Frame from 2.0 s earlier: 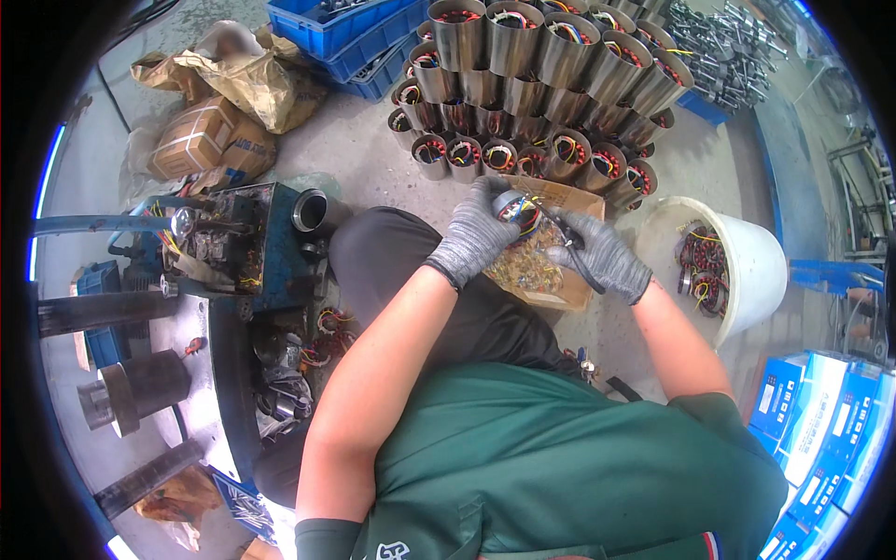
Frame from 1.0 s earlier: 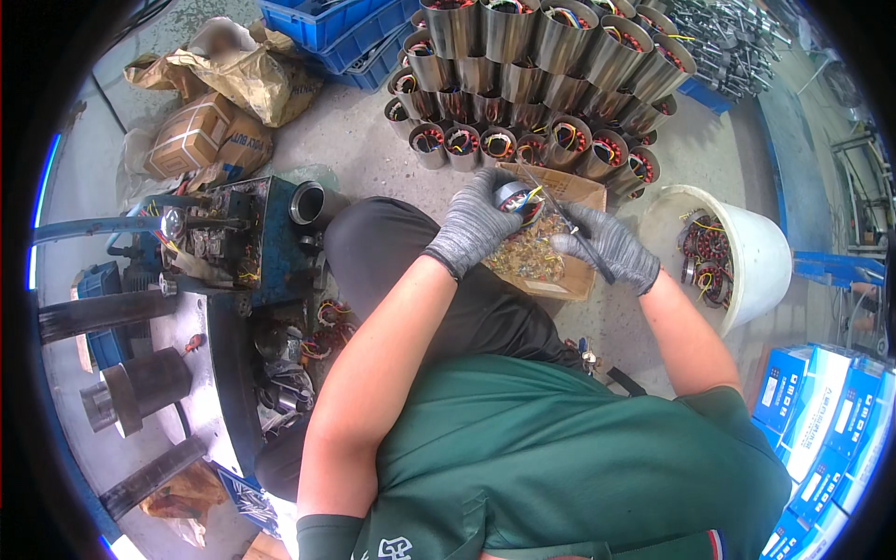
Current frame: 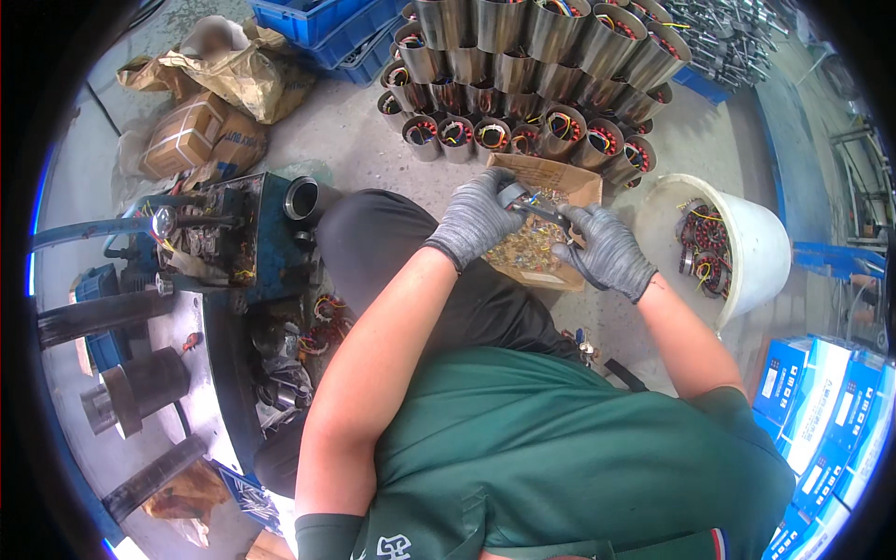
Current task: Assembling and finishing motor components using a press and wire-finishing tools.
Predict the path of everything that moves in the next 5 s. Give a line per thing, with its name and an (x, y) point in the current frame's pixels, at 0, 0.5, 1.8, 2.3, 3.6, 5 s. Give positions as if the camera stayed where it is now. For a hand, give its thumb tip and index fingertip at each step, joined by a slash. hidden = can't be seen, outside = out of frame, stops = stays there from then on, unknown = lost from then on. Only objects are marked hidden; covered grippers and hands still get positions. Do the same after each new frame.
wound motor stator with colored wires: (514, 200) (516, 199) (510, 185) (492, 166) (264, 210) hidden
wound motor stator with colored wires: (620, 239) (620, 239) (620, 239) (620, 239) (609, 238) (623, 184)
black-handled scissors: (566, 227) (567, 234) (574, 215) (541, 240) hidden (668, 191)
left hand: (526, 211)/(510, 179) (524, 215)/(510, 182) (516, 176)/(505, 154) (509, 187)/(482, 144) (287, 214)/(243, 198) (350, 153)/(349, 124)
right hand: (559, 250)/(565, 208) (552, 249)/(554, 235) (548, 221)/(562, 190) (522, 257)/(532, 233) (612, 233)/(610, 235) (645, 193)/(646, 185)

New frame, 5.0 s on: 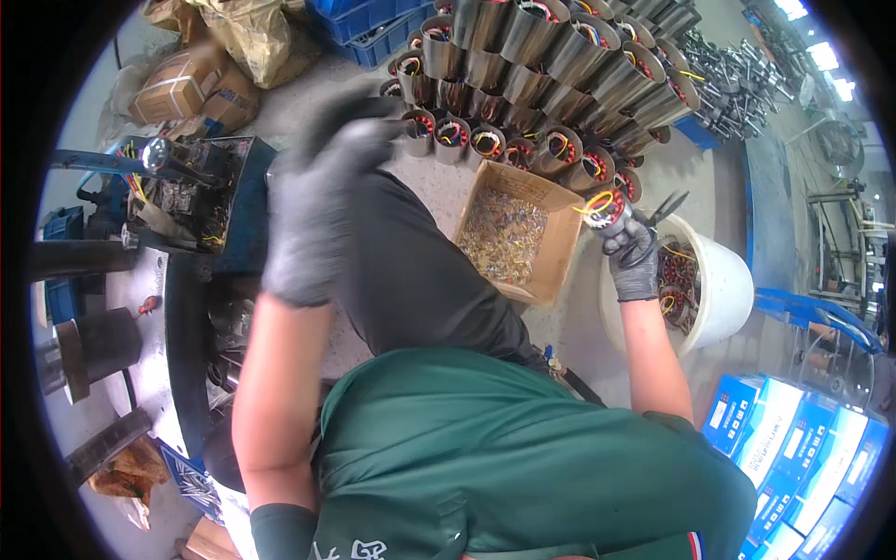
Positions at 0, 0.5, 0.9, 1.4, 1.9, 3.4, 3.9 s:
wound motor stator with colored wires: (606, 211) (532, 214) (514, 212) (507, 217) (519, 220) (497, 208) (495, 212)
black-handled scissors: (650, 224) (581, 195) (563, 182) (552, 196) (556, 188) (524, 228) (525, 236)
left hand: (375, 128)/(375, 99) (521, 190)/(528, 186) (514, 219)/(510, 190) (503, 204)/(493, 171) (513, 209)/(510, 190) (496, 193)/(501, 186) (500, 196)/(502, 191)
right hand: (628, 223)/(630, 215) (574, 212)/(570, 208) (550, 198)/(538, 196) (522, 214)/(532, 190) (538, 191)/(539, 190) (520, 233)/(502, 249) (514, 238)/(506, 242)

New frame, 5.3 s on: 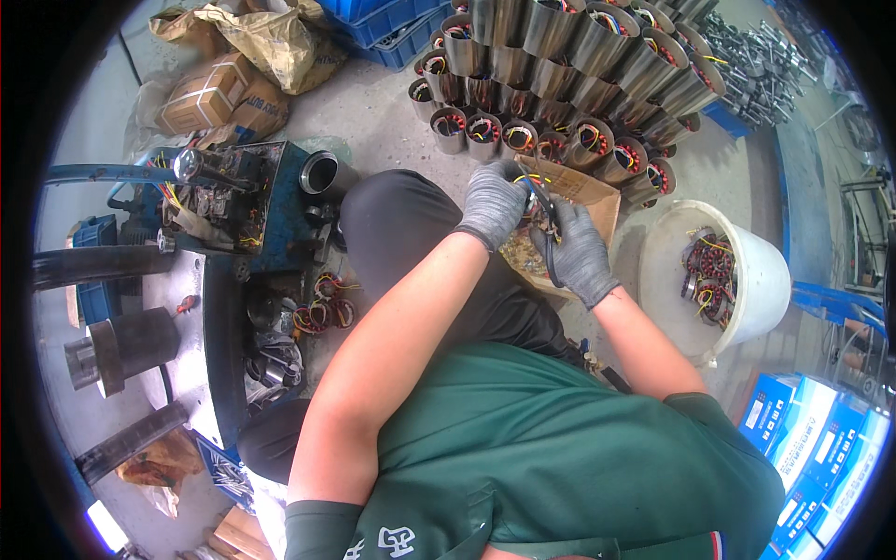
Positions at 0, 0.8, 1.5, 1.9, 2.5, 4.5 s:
wound motor stator with colored wires: (524, 199) (521, 196) (521, 199) (523, 198) (515, 176) (233, 314)
black-handled scissors: (549, 221) (567, 227) (541, 225) (550, 213) (615, 245) hidden
left hand: (526, 186)/(525, 179) (528, 190)/(527, 184) (524, 187)/(519, 180) (521, 188)/(524, 179) (524, 176)/(517, 141) (242, 313)/(213, 299)
right hand: (536, 233)/(553, 199) (554, 227)/(549, 221) (531, 227)/(543, 196) (536, 213)/(531, 210) (601, 249)/(609, 235) (216, 288)/(223, 303)

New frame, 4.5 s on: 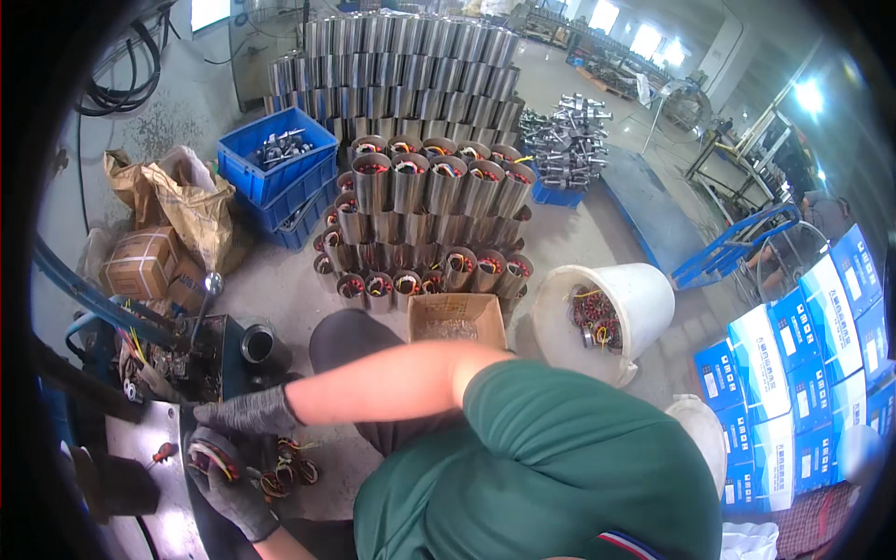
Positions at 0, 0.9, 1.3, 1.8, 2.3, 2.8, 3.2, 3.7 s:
wound motor stator with colored wires: (214, 456) (241, 416) (245, 418) (246, 423) (249, 414) (256, 416) (251, 414) hidden
left hand: (222, 456)/(193, 441) (238, 431)/(209, 411) (272, 432)/(226, 409) (275, 445)/(246, 424) (277, 433)/(225, 413) (248, 434)/(234, 422) (248, 431)/(231, 419) (259, 420)/(237, 415)
right hand: (203, 419)/(207, 439) (235, 424)/(225, 411) (230, 385)/(232, 397) (233, 394)/(229, 405) (237, 375)/(233, 393) (244, 400)/(238, 390) (243, 392)/(236, 390) (255, 434)/(235, 420)

